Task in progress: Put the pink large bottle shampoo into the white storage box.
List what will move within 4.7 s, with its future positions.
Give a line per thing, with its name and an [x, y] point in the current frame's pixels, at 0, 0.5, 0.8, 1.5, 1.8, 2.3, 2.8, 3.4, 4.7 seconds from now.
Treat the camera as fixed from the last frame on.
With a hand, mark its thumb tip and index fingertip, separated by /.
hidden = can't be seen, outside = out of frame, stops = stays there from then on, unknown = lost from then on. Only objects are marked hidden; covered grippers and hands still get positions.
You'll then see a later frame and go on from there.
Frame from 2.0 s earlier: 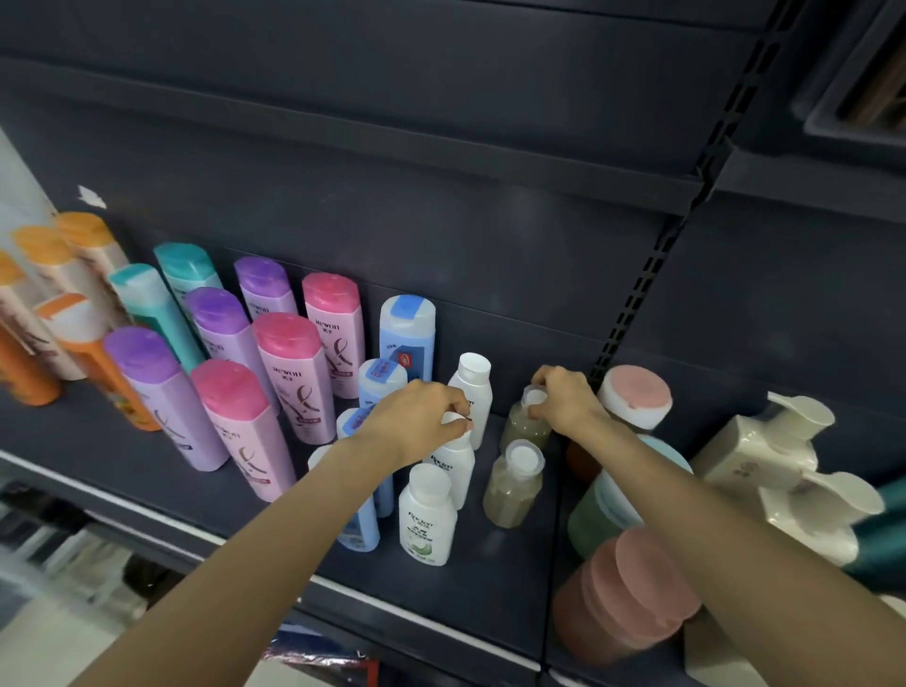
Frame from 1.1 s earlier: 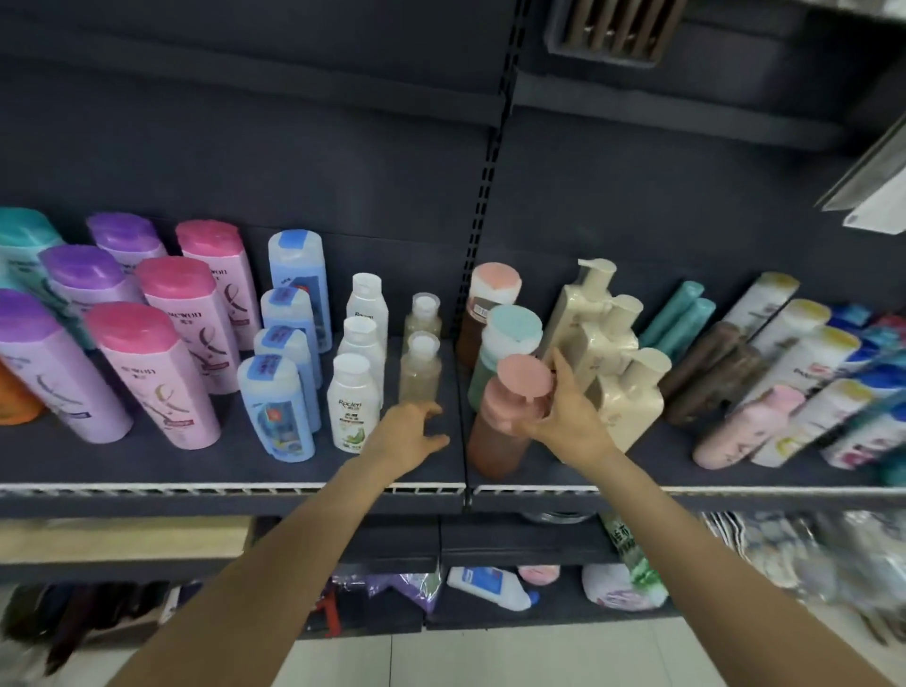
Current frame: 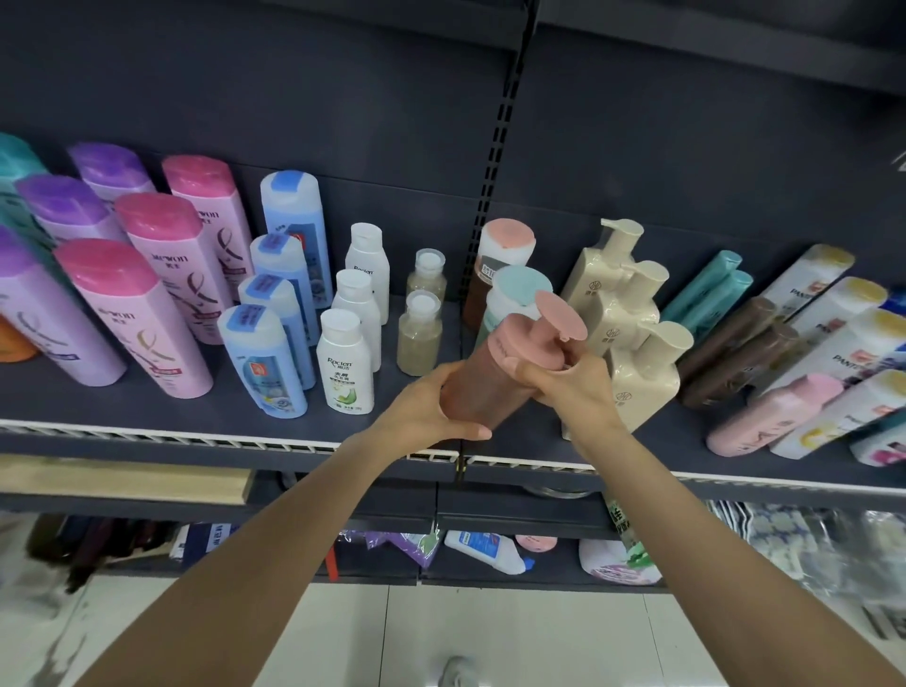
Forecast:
pink pump bottle: [507, 367] [478, 349] [451, 342] [280, 394] outside outside outside outside outside
left hand: [490, 434]/[471, 362] [461, 405]/[439, 349] [433, 405]/[409, 346] [273, 489]/[234, 407] outside outside outside outside outside
right hand: [504, 360]/[534, 335] [509, 319]/[511, 307] [477, 318]/[475, 302] [286, 362]/[306, 329] outside outside outside outside outside

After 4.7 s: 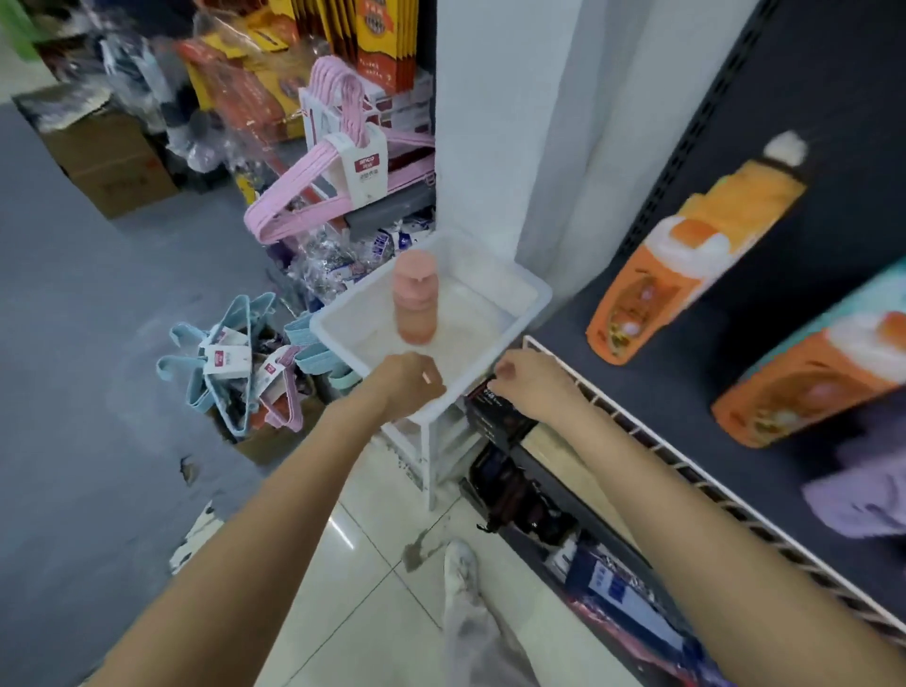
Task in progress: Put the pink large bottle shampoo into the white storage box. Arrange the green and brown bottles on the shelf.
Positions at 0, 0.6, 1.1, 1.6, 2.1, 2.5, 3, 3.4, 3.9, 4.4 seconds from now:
left hand: [439, 385]/[439, 384] outside outside outside outside outside outside outside unknown
right hand: [490, 379]/[497, 387] outside outside outside outside outside unknown

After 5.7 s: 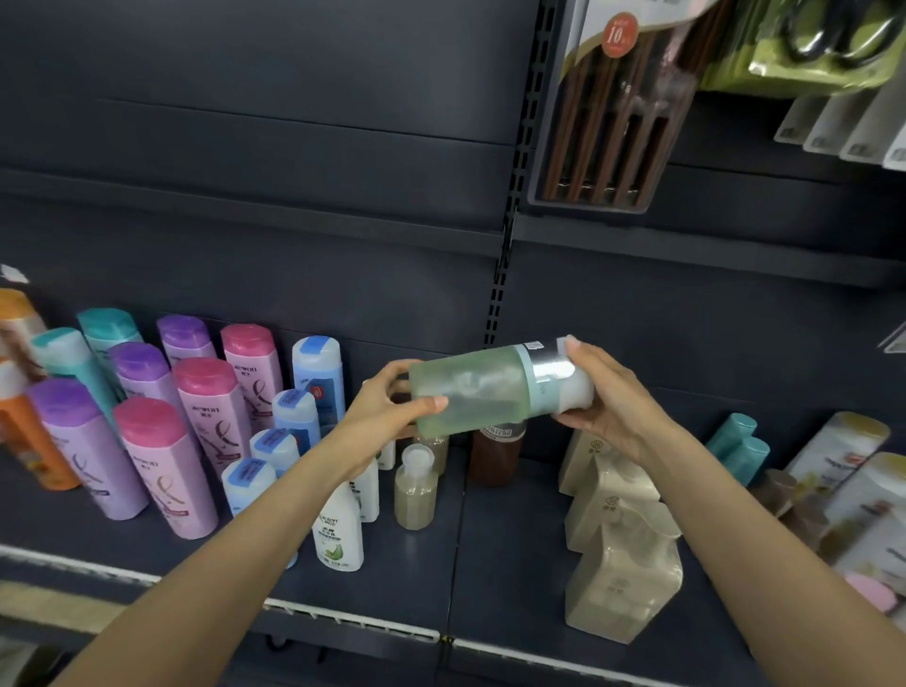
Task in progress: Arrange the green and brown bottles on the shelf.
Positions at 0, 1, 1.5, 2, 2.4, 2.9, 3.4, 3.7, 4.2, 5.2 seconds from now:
green bottle with pale blue cap: [498, 387] [501, 480] stops
brown bottle with pink and white cap: [495, 450] [495, 450] [495, 450] [495, 450] [487, 396] [485, 393] [506, 357] [527, 340] [525, 370] [520, 382]
left hand: [443, 401]/[433, 369] [423, 462]/[432, 440] [420, 462]/[430, 444] [422, 462]/[432, 443] [436, 413]/[441, 389] [435, 420]/[440, 405] [483, 397]/[471, 352] [515, 402]/[499, 329] [527, 404]/[515, 374] [466, 389]/[457, 367]
right hand: [562, 343]/[548, 348] [505, 464]/[488, 419] [495, 466]/[468, 419] [511, 460]/[477, 422] [505, 405]/[510, 375] [484, 409]/[513, 379] [521, 342]/[547, 321] [555, 314]/[576, 308] [533, 372]/[525, 353] [535, 356]/[530, 367]

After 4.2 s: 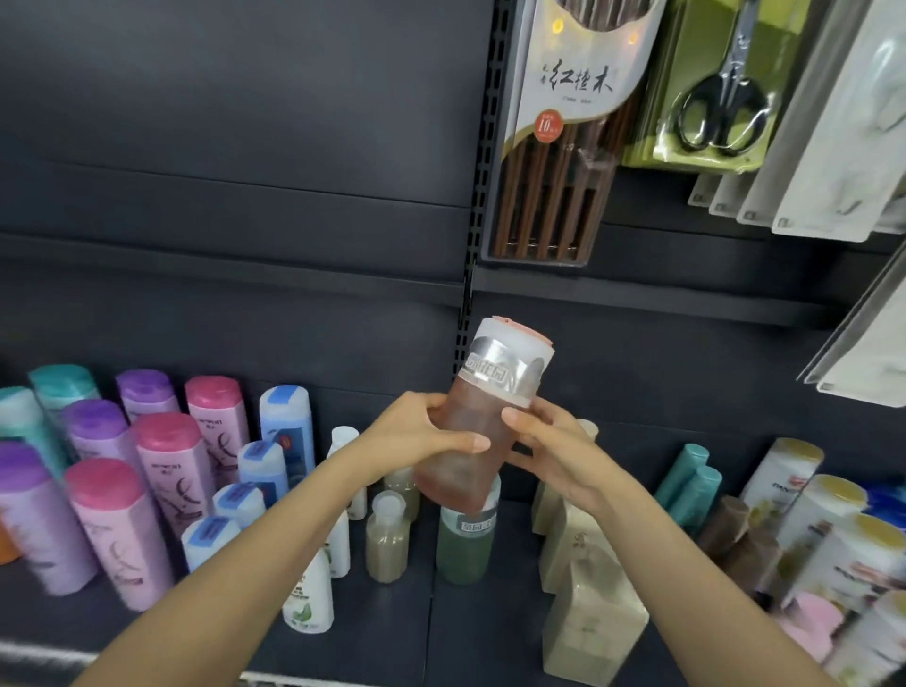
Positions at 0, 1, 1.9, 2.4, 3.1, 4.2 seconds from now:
brown bottle with pink and white cap: [483, 415] [481, 420] [466, 419] [471, 414] [466, 397] [459, 443]
left hand: [490, 445]/[479, 416] [432, 433]/[424, 412] [412, 426]/[422, 439] [467, 456]/[448, 403] [449, 457]/[435, 383] [421, 462]/[417, 430]
right hand: [495, 415]/[488, 396] [496, 399]/[494, 409] [486, 409]/[479, 408] [476, 407]/[497, 384] [495, 399]/[493, 348] [448, 425]/[495, 410]

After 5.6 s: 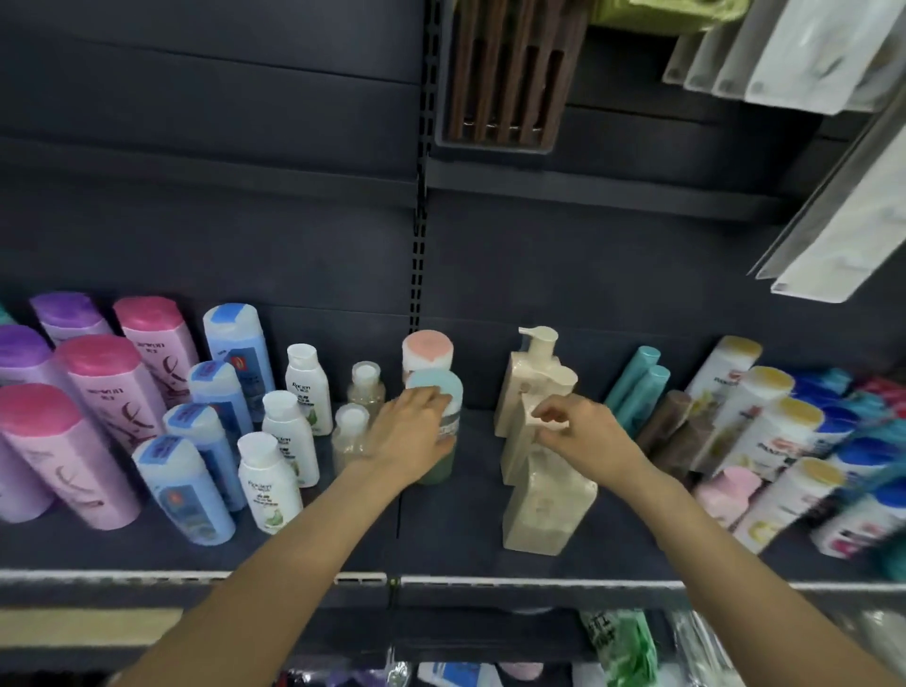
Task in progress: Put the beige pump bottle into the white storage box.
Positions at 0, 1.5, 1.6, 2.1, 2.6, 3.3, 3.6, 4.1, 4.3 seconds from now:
beige pump bottle: [548, 496] [500, 429] [499, 426] [493, 390] [498, 425] [422, 427] [228, 508] outside outside
left hand: [455, 430]/[451, 385] [488, 426]/[471, 445] [484, 426]/[477, 434] [476, 450]/[475, 383] [508, 468]/[499, 396] [424, 501]/[384, 399] [224, 609]/[154, 485] outside outside
right hand: [529, 431]/[530, 416] [596, 356]/[594, 371] [588, 357]/[593, 372] [596, 350]/[600, 327] [596, 401]/[579, 338] [524, 411]/[511, 386] [332, 462]/[295, 410] outside outside

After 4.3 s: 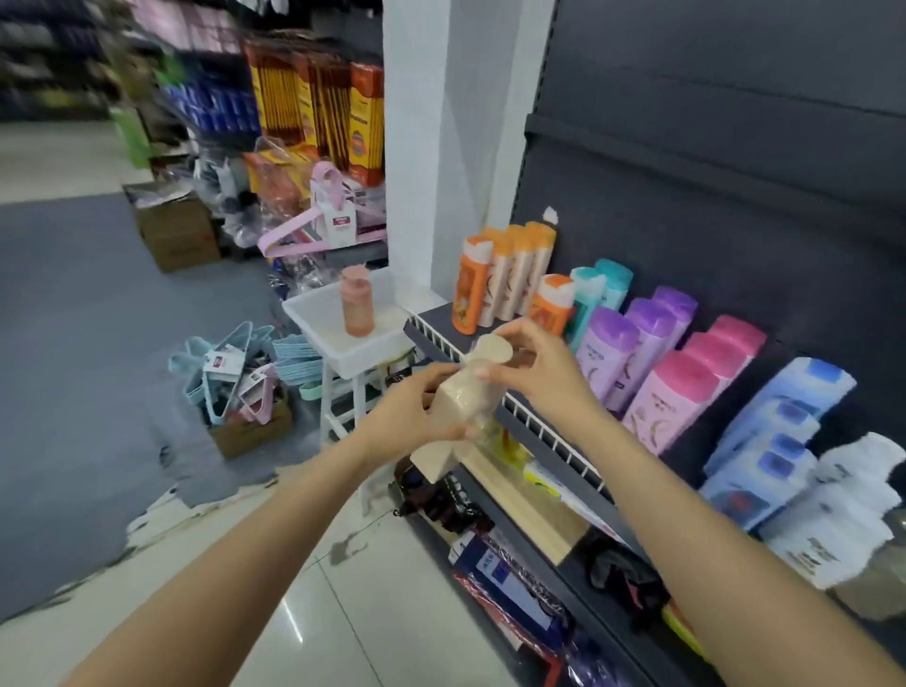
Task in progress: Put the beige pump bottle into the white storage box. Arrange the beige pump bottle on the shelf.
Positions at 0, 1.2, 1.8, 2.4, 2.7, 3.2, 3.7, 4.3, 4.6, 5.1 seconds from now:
beige pump bottle: [459, 408] [349, 285] [353, 310] [355, 306] [355, 306] [355, 306] hidden hidden hidden hidden
left hand: [478, 434]/[467, 370] [343, 281]/[341, 266] [345, 303]/[346, 289] [332, 265]/[335, 259] [381, 276]/[387, 274] [504, 382]/[514, 382] [735, 583]/[743, 583] outside outside outside
right hand: [473, 371]/[486, 344] [347, 255]/[354, 248] [348, 282]/[355, 276] [365, 268]/[367, 265] [407, 273]/[407, 272] [545, 409]/[546, 411] [843, 684]/outside outside outside outside

